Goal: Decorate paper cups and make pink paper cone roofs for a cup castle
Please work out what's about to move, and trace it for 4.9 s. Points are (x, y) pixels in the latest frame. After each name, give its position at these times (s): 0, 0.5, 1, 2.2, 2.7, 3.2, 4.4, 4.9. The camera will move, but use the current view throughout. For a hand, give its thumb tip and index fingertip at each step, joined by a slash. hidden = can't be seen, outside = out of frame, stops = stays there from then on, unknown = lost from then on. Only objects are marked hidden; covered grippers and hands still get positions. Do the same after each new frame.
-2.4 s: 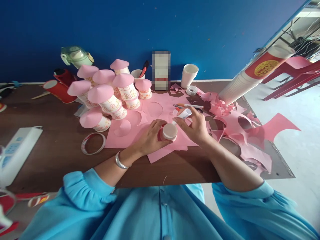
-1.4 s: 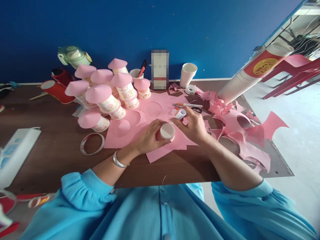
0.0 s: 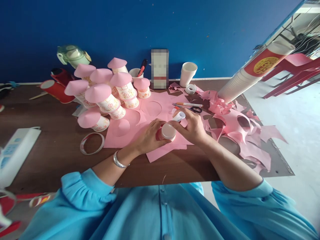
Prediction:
short white patterned paper cup: (168, 133) (168, 132) (169, 132) (171, 134) (170, 132) (164, 119) (162, 116) (161, 118)
clear white glue tube: (178, 117) (178, 117) (178, 116) (179, 108) (186, 107) (185, 105) (175, 118) (181, 123)
left hand: (171, 140)/(167, 125) (171, 140)/(168, 125) (171, 141)/(170, 124) (172, 124)/(172, 103) (169, 142)/(172, 120) (171, 128)/(163, 113) (158, 122)/(160, 111) (162, 123)/(160, 112)
right hand: (170, 119)/(175, 119) (170, 119)/(174, 118) (170, 119)/(174, 118) (188, 107)/(181, 108) (188, 105)/(185, 106) (190, 99)/(184, 104) (166, 118)/(168, 118) (174, 123)/(174, 121)

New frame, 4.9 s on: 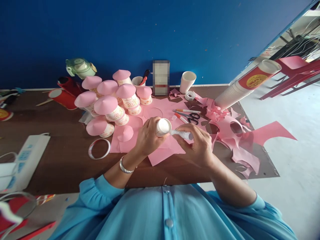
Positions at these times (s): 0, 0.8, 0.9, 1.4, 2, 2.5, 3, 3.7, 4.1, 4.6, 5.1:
short white patterned paper cup: (163, 127) (161, 130) (161, 131) (164, 137) (168, 148) (170, 141) (168, 140) (158, 128) stops
clear white glue tube: (182, 134) (186, 132) (186, 131) (187, 125) (180, 126) (182, 122) (176, 133) (185, 122) (169, 134) stops
left hand: (164, 131)/(163, 121) (171, 138)/(160, 124) (171, 139)/(161, 124) (173, 152)/(166, 131) (173, 165)/(173, 140) (168, 147)/(168, 132) (168, 142)/(166, 134) (162, 133)/(158, 122) (172, 141)/(169, 125) (172, 142)/(170, 133) (173, 140)/(171, 135)
right hand: (175, 134)/(176, 133) (179, 132)/(180, 130) (180, 131)/(181, 129) (181, 124)/(182, 125) (175, 126)/(176, 127) (175, 124)/(178, 124) (170, 134)/(172, 133) (189, 120)/(184, 119) (179, 130)/(171, 131) (179, 134)/(168, 134) (180, 137)/(172, 137)

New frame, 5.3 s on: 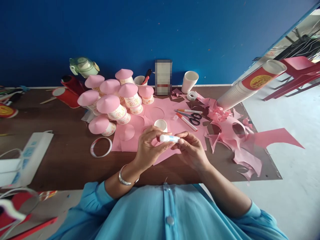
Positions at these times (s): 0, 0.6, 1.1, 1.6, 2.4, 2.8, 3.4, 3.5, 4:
clear white glue tube: (170, 139) (171, 139) (185, 128) (196, 111) (188, 116) (181, 121) (186, 119) stops
left hand: (175, 142)/(171, 138) (175, 141)/(171, 138) (155, 137)/(156, 127) (176, 118)/(174, 115) (180, 112)/(179, 109) (175, 119)/(176, 112) (136, 133)/(137, 128) (134, 134)/(136, 127) (134, 136)/(135, 130)
right hand: (179, 140)/(177, 139) (177, 143)/(178, 139) (189, 135)/(190, 131) (199, 116)/(199, 111) (193, 121)/(191, 116) (185, 128)/(183, 125) (189, 126)/(188, 123) (186, 127)/(185, 125) (183, 132)/(182, 132)

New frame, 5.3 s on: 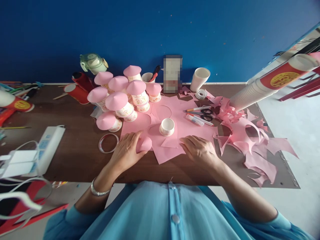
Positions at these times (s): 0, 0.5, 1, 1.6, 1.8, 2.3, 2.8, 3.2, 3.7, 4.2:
pink paper cone roof: (144, 143) (144, 144) (146, 144) (169, 125) (170, 124) (169, 124) (169, 125) (168, 125) (168, 125) (173, 128)
left hand: (143, 148)/(143, 133) (142, 150)/(145, 136) (148, 151)/(146, 136) (165, 121)/(159, 124) (165, 120)/(159, 124) (166, 120)/(159, 124) (165, 120)/(159, 125) (163, 119)/(158, 125) (166, 135)/(166, 122) (169, 137)/(168, 126)
right hand: (181, 143)/(181, 144) (157, 151)/(153, 144) (149, 151)/(157, 152) (177, 125)/(178, 135) (177, 125)/(177, 134) (176, 124)/(177, 133) (175, 125)/(176, 133) (176, 125)/(177, 134) (182, 125)/(181, 114) (171, 132)/(172, 115)

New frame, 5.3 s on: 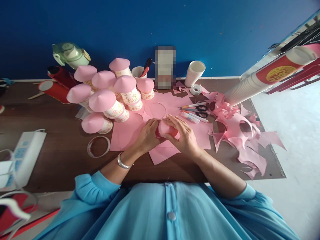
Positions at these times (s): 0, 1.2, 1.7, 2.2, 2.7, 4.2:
left hand: (164, 136)/(163, 125) (165, 129)/(156, 133) (165, 129)/(156, 132) (162, 126)/(157, 124) (163, 122)/(159, 123) (181, 140)/(186, 113)
right hand: (164, 133)/(165, 114) (163, 133)/(162, 118) (163, 133)/(162, 118) (167, 132)/(170, 113) (166, 133)/(170, 113) (196, 120)/(206, 105)

